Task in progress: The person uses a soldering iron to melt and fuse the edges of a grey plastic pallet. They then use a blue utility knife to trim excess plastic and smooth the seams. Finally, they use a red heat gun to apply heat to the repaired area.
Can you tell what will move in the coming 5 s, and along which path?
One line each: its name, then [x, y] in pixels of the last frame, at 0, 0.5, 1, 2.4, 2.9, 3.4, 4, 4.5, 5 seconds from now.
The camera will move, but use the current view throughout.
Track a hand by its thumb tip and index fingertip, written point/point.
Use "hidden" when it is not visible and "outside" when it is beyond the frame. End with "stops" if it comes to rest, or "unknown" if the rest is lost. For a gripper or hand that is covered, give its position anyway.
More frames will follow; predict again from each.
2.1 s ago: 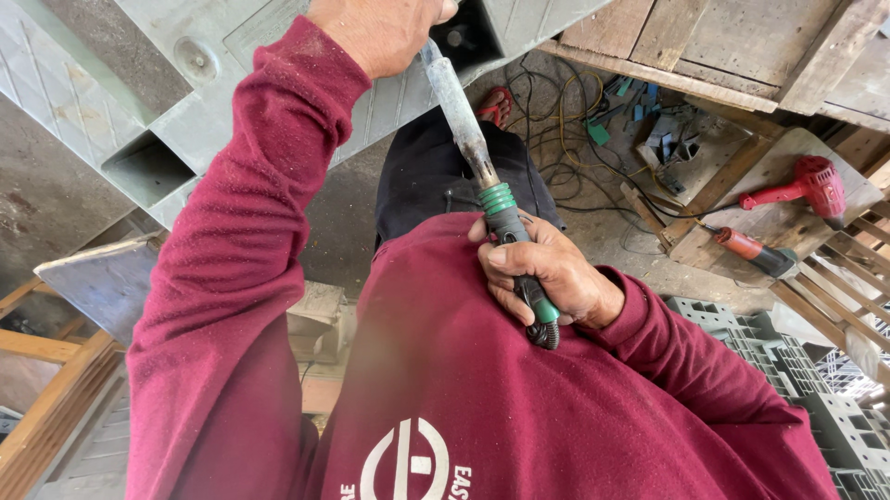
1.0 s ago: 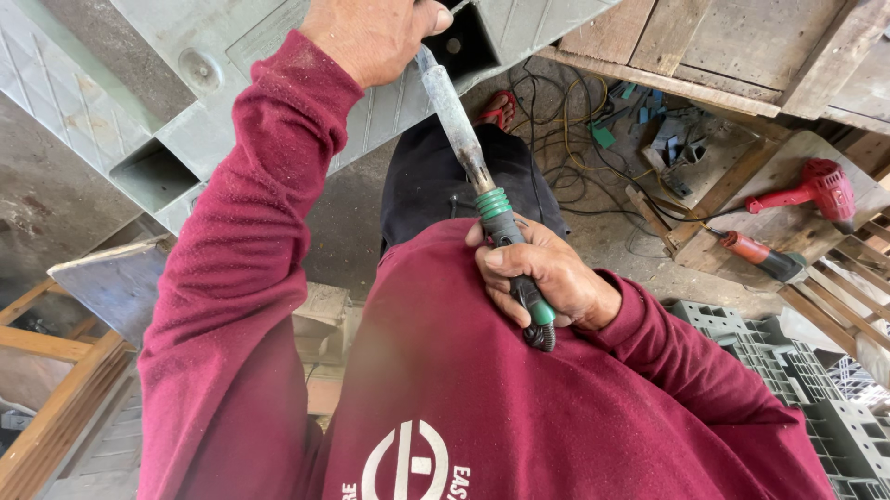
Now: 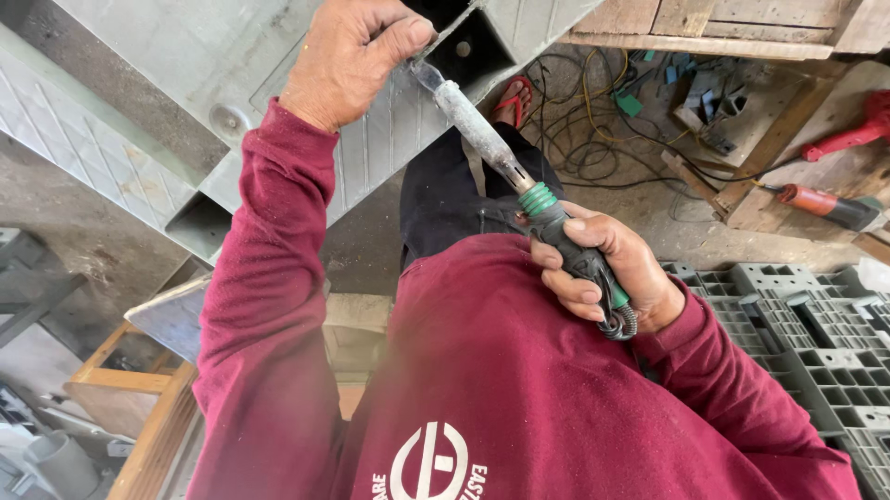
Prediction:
soldering iron with green and black handle: [534, 197] [572, 217] [664, 175] outside [260, 60] [279, 69] [284, 54] [278, 37] [280, 34]
thin dark plastic strip: hidden [352, 35] [346, 62] hidden hidden hidden hidden hidden hidden
left hand: [423, 32]/[413, 47] [414, 61]/[410, 36] [411, 70]/[395, 59] outside [255, 135]/[231, 94] [228, 94]/[266, 99] [240, 63]/[266, 112] [232, 48]/[250, 98] [236, 43]/[256, 100]
right hand: [573, 221]/[532, 208] [573, 275]/[592, 209] [661, 248]/[695, 148] [397, 57]/outside outside outside outside outside outside

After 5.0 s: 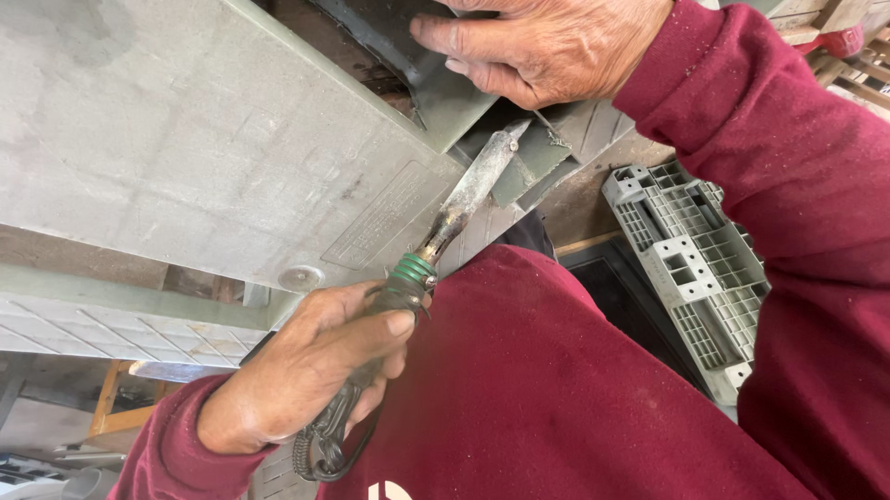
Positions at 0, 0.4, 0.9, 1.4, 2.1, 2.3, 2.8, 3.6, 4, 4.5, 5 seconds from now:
soldering iron with green and black handle: [416, 268] [419, 278] [425, 276] [425, 277] [425, 283] [423, 288] [424, 290] [430, 291] [431, 304] [443, 300] [431, 320]
left hand: [402, 315]/[411, 334] [406, 325]/[429, 328] [410, 316]/[440, 322] [426, 334]/[431, 316] [420, 334]/[411, 378] [415, 350]/[402, 388] [412, 344]/[408, 386] [413, 339]/[413, 385] [412, 361]/[412, 392] [433, 349]/[430, 387] [422, 382]/[433, 384]
right hand: [472, 68]/[427, 36] [468, 66]/[420, 33] [472, 66]/[420, 27] [474, 63]/[434, 36] [563, 157]/[574, 150] [561, 162]/[572, 150] [560, 163]/[573, 155] [560, 162]/[573, 152] [564, 164]/[575, 154] stops

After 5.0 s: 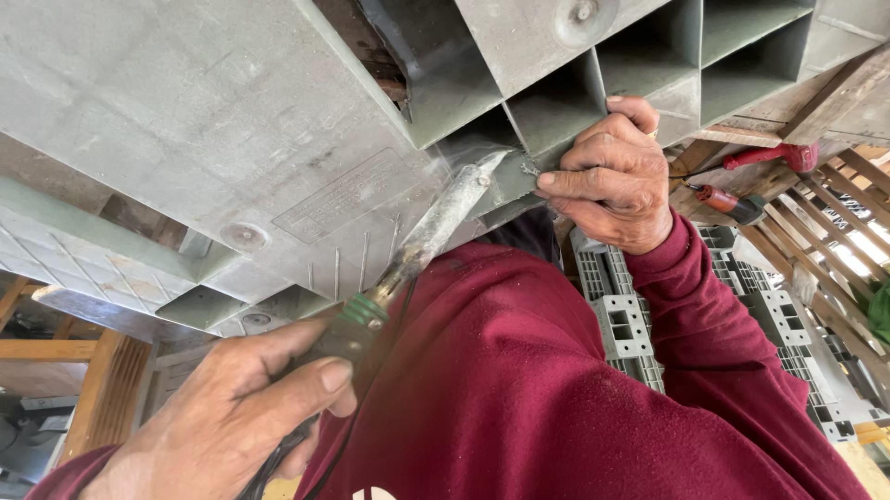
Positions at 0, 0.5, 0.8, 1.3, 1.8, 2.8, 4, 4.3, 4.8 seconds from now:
soldering iron with green and black handle: [367, 308] [370, 303] [375, 284] [370, 275] [369, 272] [358, 274] [358, 268] [359, 271] [352, 276]
left hand: [340, 368]/[353, 373] [356, 354]/[362, 365] [361, 339]/[353, 360] [356, 333]/[337, 350] [353, 330]/[337, 343] [341, 331]/[324, 317] [351, 313]/[331, 309] [344, 319]/[332, 313] [336, 330]/[325, 319]

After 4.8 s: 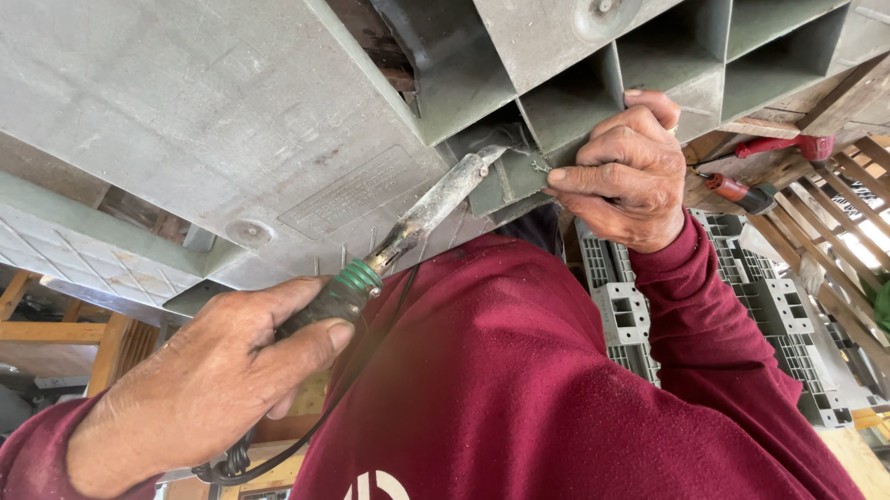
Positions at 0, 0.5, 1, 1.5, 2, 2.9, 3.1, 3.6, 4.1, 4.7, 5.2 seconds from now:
soldering iron with green and black handle: [360, 276] [363, 272] [369, 274] [388, 293] [367, 282] [358, 280] [358, 278] [358, 277] [360, 278] [352, 290] [369, 294]
left hand: [345, 333]/[333, 319] [351, 328]/[328, 345] [356, 333]/[347, 327] [364, 372]/[370, 338] [298, 411]/[336, 348] [333, 340]/[326, 329] [332, 336]/[321, 335] [338, 330]/[325, 322] [316, 346]/[321, 312] [312, 385]/[315, 320] [363, 354]/[339, 341]

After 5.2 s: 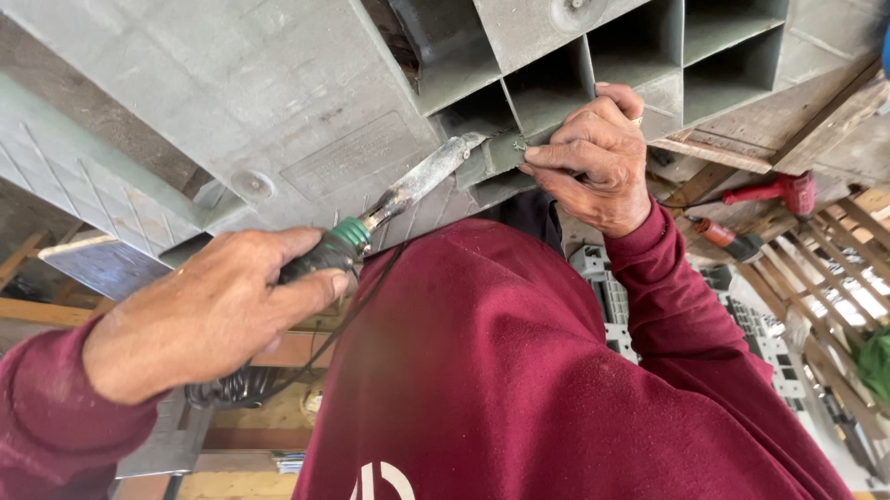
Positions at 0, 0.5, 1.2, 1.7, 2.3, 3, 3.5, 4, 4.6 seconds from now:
soldering iron with green and black handle: [353, 232] [362, 245] [347, 243] [351, 244] [367, 247] [350, 242] [352, 230] [360, 231] [355, 239]
left hand: [340, 281]/[320, 276] [338, 291]/[320, 303] [338, 288]/[321, 266] [346, 291]/[318, 278] [356, 313]/[320, 274] [311, 326]/[338, 287] [321, 306]/[345, 280] [345, 289]/[315, 280] [329, 325]/[328, 298]

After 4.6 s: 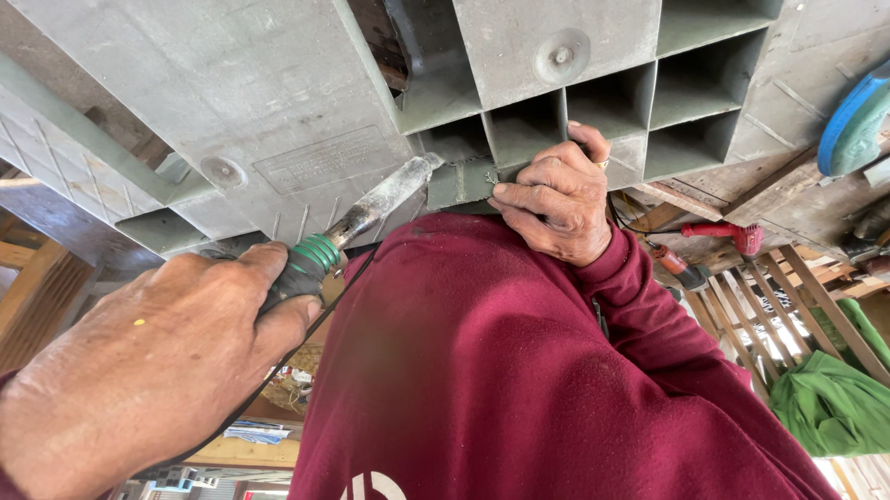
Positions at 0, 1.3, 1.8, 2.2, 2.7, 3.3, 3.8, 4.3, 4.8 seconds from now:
soldering iron with green and black handle: [320, 251] [323, 237] [339, 220] [316, 226] [313, 222] [326, 206] [331, 211] [326, 225] [347, 229]
left hand: [283, 335]/[286, 304] [288, 314]/[283, 301] [311, 289]/[247, 298] [302, 297]/[282, 278] [296, 283]/[230, 292] [300, 274]/[241, 284] [302, 292]/[256, 278] [255, 329]/[275, 298] [342, 293]/[263, 319]

